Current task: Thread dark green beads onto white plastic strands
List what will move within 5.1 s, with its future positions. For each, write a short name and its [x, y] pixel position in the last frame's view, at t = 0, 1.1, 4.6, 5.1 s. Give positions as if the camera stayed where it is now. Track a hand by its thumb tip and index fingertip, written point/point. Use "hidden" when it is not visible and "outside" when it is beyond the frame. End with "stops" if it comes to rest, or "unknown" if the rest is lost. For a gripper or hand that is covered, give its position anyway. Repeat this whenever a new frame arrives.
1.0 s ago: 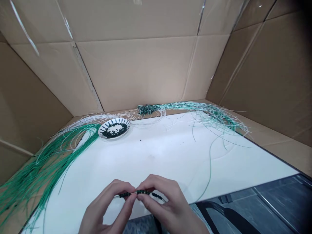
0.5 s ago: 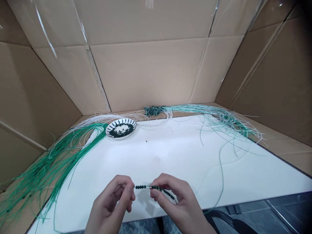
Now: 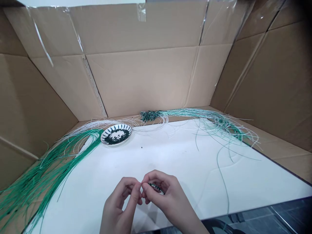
thin strand threaded with dark green beads: [154, 187] [177, 191] [151, 221] [155, 214]
left hand: [142, 181]/[143, 193] [146, 167]/[146, 171] unknown
right hand: [138, 186]/[141, 190] [160, 180]/[162, 188] [146, 223]/[139, 226] [137, 211]/[133, 216]

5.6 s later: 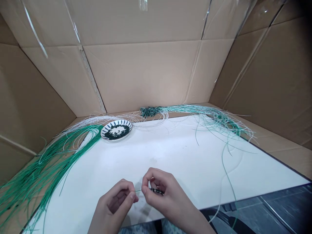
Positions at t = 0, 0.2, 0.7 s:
thin strand threaded with dark green beads: [155, 191] [145, 186] [137, 180]
right hand: [142, 189]/[144, 191] [149, 169]/[144, 170] [154, 183]/[158, 188]

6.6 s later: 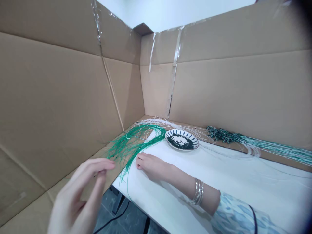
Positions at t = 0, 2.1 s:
single white plastic strand: [137, 165] [201, 154]
left hand: [104, 171]/[110, 169] [190, 179]/[185, 181]
right hand: [136, 172]/[134, 167] [197, 155]/[195, 151]

